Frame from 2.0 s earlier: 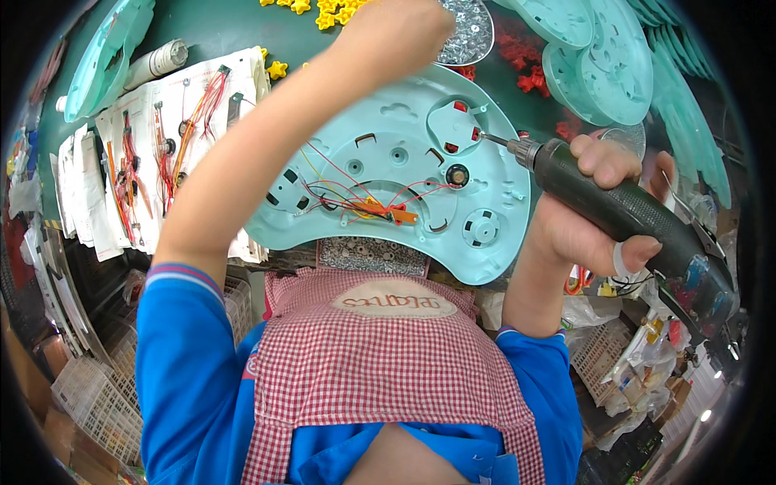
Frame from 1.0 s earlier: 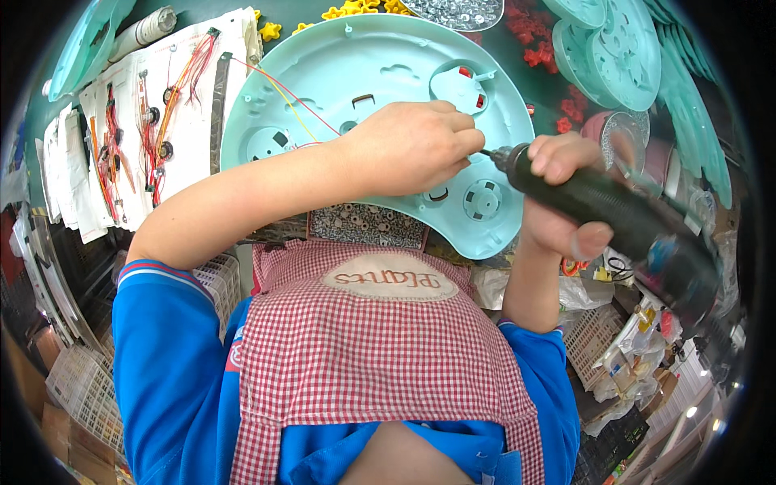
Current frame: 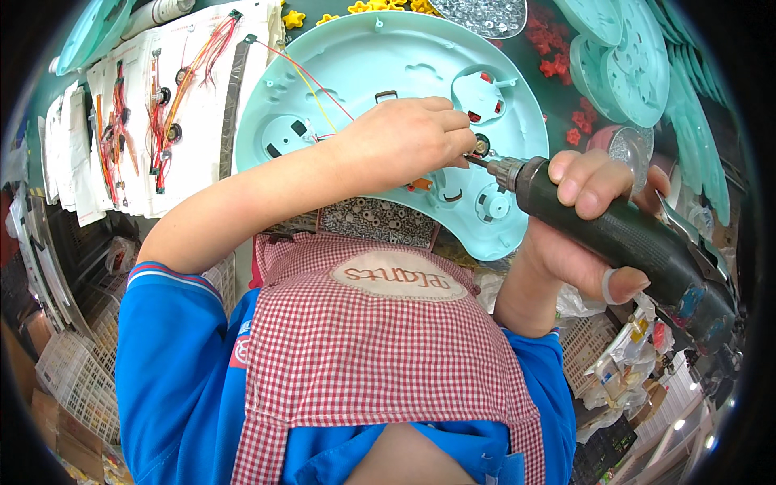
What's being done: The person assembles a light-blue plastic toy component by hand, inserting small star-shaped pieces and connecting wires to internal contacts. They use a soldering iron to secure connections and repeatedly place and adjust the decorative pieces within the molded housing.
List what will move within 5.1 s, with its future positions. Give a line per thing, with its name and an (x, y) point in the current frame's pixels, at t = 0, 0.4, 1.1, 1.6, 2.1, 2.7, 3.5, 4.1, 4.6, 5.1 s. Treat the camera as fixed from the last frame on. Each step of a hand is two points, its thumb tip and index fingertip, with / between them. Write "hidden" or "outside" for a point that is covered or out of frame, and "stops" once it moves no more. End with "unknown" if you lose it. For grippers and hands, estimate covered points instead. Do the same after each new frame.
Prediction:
black electric screwdriver: (624, 236) (620, 222) (643, 253) (655, 216) stops
orange circuit board with wires and speaker: (418, 184) (418, 184) (418, 184) (400, 181) (401, 176) (404, 169) (405, 175) (416, 175) (412, 176) (403, 174)
left hand: (457, 167)/(458, 147) (428, 137)/(432, 121) (339, 134)/(358, 117) (359, 191)/(374, 150) (432, 136)/(435, 148) (375, 145)/(364, 124) (384, 194)/(372, 121) (398, 199)/(396, 127) (396, 205)/(396, 152) (381, 190)/(370, 131)
right hand: (633, 339)/(668, 162) (613, 307)/(623, 123) (661, 279)/(668, 219) (393, 192)/(394, 161) (454, 134)/(447, 117) (406, 131)/(391, 119) (450, 128)/(417, 107) (460, 140)/(439, 122) (463, 149)/(448, 135) (460, 157)/(448, 138)

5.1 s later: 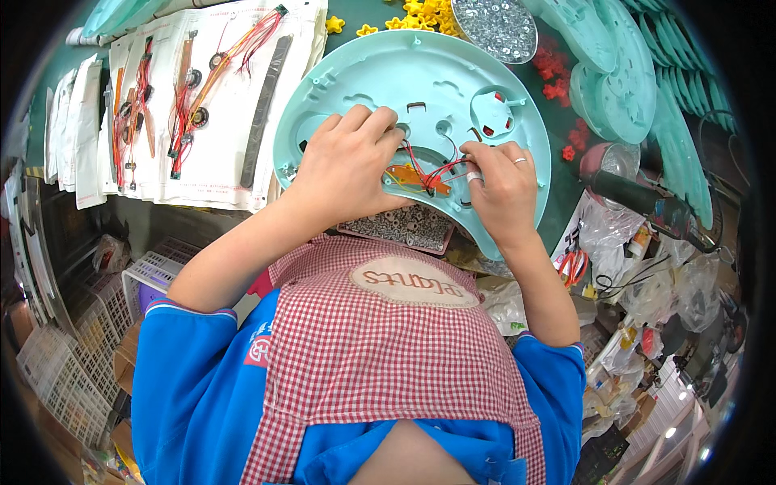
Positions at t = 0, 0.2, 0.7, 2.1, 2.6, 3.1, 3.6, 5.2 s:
light-blue plastic toy housing: (418, 121) (418, 120) outside hidden hidden hidden hidden hidden
light-blue plastic toy housing: hidden (622, 80) (639, 69) (424, 124) stops
yellow plastic star: hidden hidden hidden (431, 146) (424, 158) (417, 170) (414, 171) hidden
red plastic star: hidden hidden hidden hidden hidden (499, 123) (491, 122) (434, 181)
left hand: (402, 192)/(397, 136) (397, 193)/(392, 138) (162, 39)/(161, 26) (421, 134)/(442, 121) (391, 177)/(394, 174) (401, 201)/(411, 181) (401, 197)/(409, 178) (403, 188)/(401, 185)
right hand: (474, 165)/(466, 147) (484, 156)/(480, 136) (599, 71)/(597, 64) (550, 158)/(549, 137) (502, 69)/(507, 61) (506, 125)/(504, 109) (496, 130)/(493, 103) (423, 235)/(423, 231)

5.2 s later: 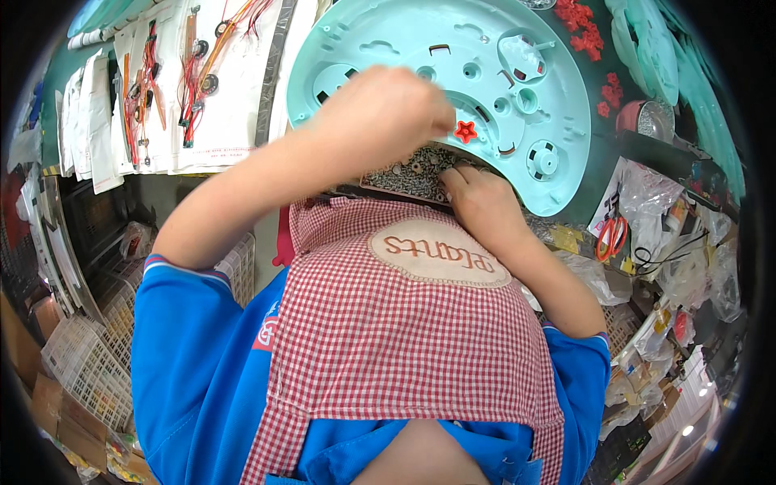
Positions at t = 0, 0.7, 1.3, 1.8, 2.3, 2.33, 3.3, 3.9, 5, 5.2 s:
black electric screwdriver: (673, 164) (673, 164) (673, 164) (673, 164) (654, 192) (654, 192) (675, 231) (622, 252) (622, 208) (626, 213)
orange circuit board with wires and speaker: (213, 57) (213, 57) (213, 57) (213, 57) (213, 57) (224, 33) outside (419, 85) (465, 154) (462, 160)
left hand: (428, 140)/(426, 137) (434, 115)/(434, 109) (432, 114)/(430, 107) (431, 112)/(429, 108) (271, 44)/(265, 35) (242, 52)/(236, 48) outside (400, 93)/(421, 82) (444, 173)/(445, 165) (441, 176)/(442, 167)
right hand: (453, 194)/(453, 190) (485, 133)/(484, 122) (477, 132)/(476, 127) (650, 191)/(683, 197) (652, 200)/(658, 156) (651, 201)/(654, 150) (671, 250)/(674, 173) (595, 306)/(620, 161) (634, 276)/(646, 126) (635, 290)/(647, 126)

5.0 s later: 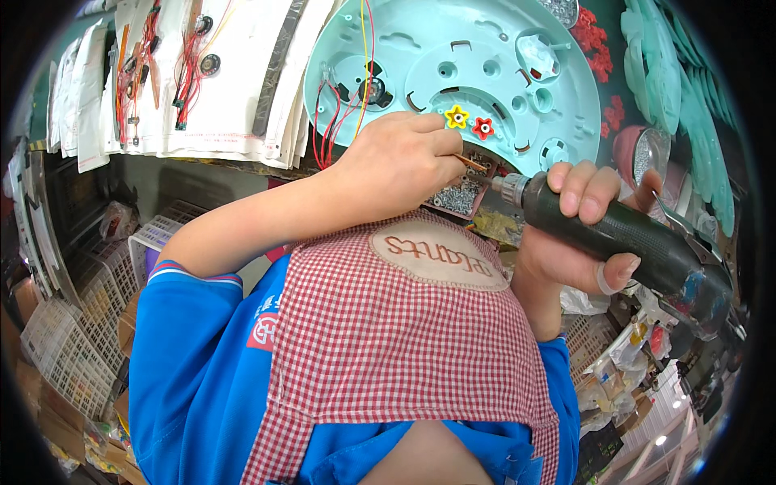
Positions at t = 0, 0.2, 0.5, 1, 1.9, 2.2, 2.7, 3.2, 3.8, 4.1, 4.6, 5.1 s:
black electric screwdriver: (624, 240) (631, 245) (638, 237) (673, 219) (667, 216) (665, 219) (653, 212) (652, 171) (669, 184) (656, 188) (630, 152) (656, 153)
orange circuit board with wires and speaker: (470, 162) (467, 169) (476, 139) (497, 128) (511, 127) (493, 130) (489, 134) (487, 132) (481, 130) (478, 129) (477, 129) (487, 130)
left hand: (447, 179)/(449, 172) (443, 182)/(446, 174) (465, 145)/(464, 136) (474, 150)/(474, 138) (485, 148)/(496, 125) (483, 128)/(487, 116) (473, 128)/(476, 122) (468, 128)/(468, 119) (483, 138)/(485, 122) (458, 128)/(455, 113) (455, 115)/(447, 110) (470, 137)/(469, 118)
right hand: (627, 302)/(656, 167) (628, 314)/(658, 168) (634, 299)/(656, 150) (653, 295)/(688, 162) (653, 276)/(676, 157) (652, 258)/(677, 163) (616, 205)/(625, 120) (616, 160)/(630, 89) (671, 268)/(684, 132) (637, 224)/(638, 101) (579, 159)/(590, 60) (672, 242)/(670, 95)

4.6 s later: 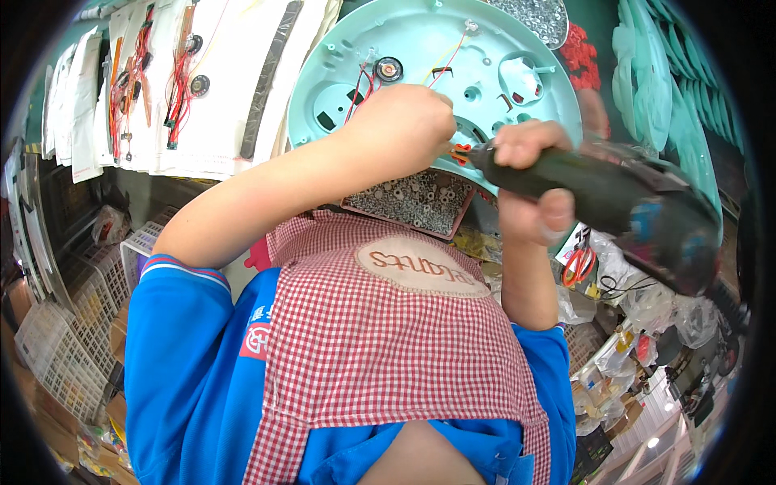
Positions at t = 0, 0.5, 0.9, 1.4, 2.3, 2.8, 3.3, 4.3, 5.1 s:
black electric screwdriver: (600, 194) (624, 204) (627, 214) (582, 195) (627, 221) (681, 113) (677, 126) (653, 237) (654, 240)
orange circuit board with wires and speaker: (458, 153) (467, 155) (467, 155) (435, 145) (455, 151) (451, 151) (473, 145) (466, 168) (467, 172)
left hand: (438, 137)/(430, 132) (450, 161)/(451, 142) (447, 172)/(447, 151) (410, 167)/(416, 134) (425, 164)/(435, 143) (378, 80)/(381, 64) (436, 95)/(442, 72) (526, 144)/(533, 132) (520, 154)/(521, 137)
right hand: (550, 197)/(575, 87) (642, 276)/(654, 128) (648, 305)/(671, 144) (522, 206)/(538, 77) (640, 290)/(658, 144) (678, 93)/(666, 50) (693, 141)/(689, 90) (648, 266)/(672, 181) (645, 272)/(674, 181)

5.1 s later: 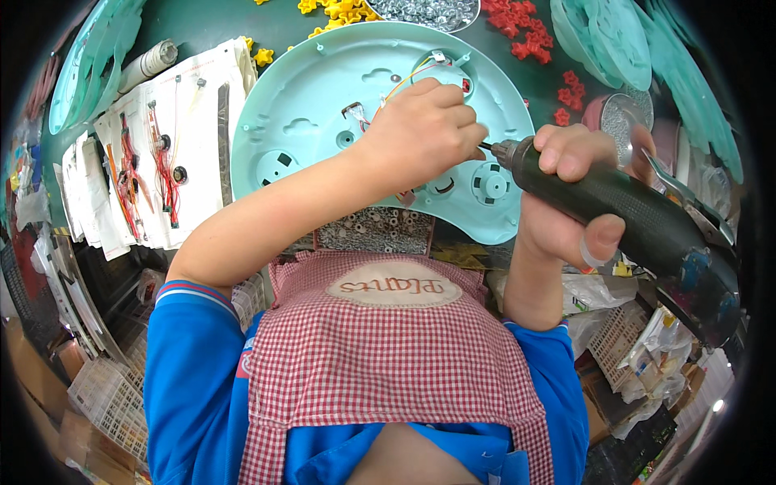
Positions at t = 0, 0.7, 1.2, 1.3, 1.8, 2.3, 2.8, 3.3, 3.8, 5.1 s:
black electric screwdriver: (624, 212) (621, 169) (616, 184) (619, 187) (618, 214) (619, 220) (618, 223) (614, 221) (597, 199) (647, 204)
orange circuit board with wires and speaker: (405, 195) (405, 195) hidden hidden hidden hidden hidden hidden hidden (386, 179)
left hand: (468, 153)/(461, 136) (444, 136)/(443, 131) (455, 163)/(462, 149) (454, 163)/(460, 149) (456, 175)/(472, 157) (451, 167)/(465, 153) (452, 165)/(486, 134) (448, 164)/(479, 139) (432, 157)/(468, 136) (367, 156)/(375, 135)
right hand: (615, 260)/(637, 119) (612, 187)/(618, 80) (601, 198)/(604, 98) (603, 200)/(607, 99) (632, 296)/(650, 134) (632, 302)/(652, 136) (628, 306)/(653, 141) (624, 307)/(651, 135) (620, 288)/(622, 99) (623, 183)/(651, 183)

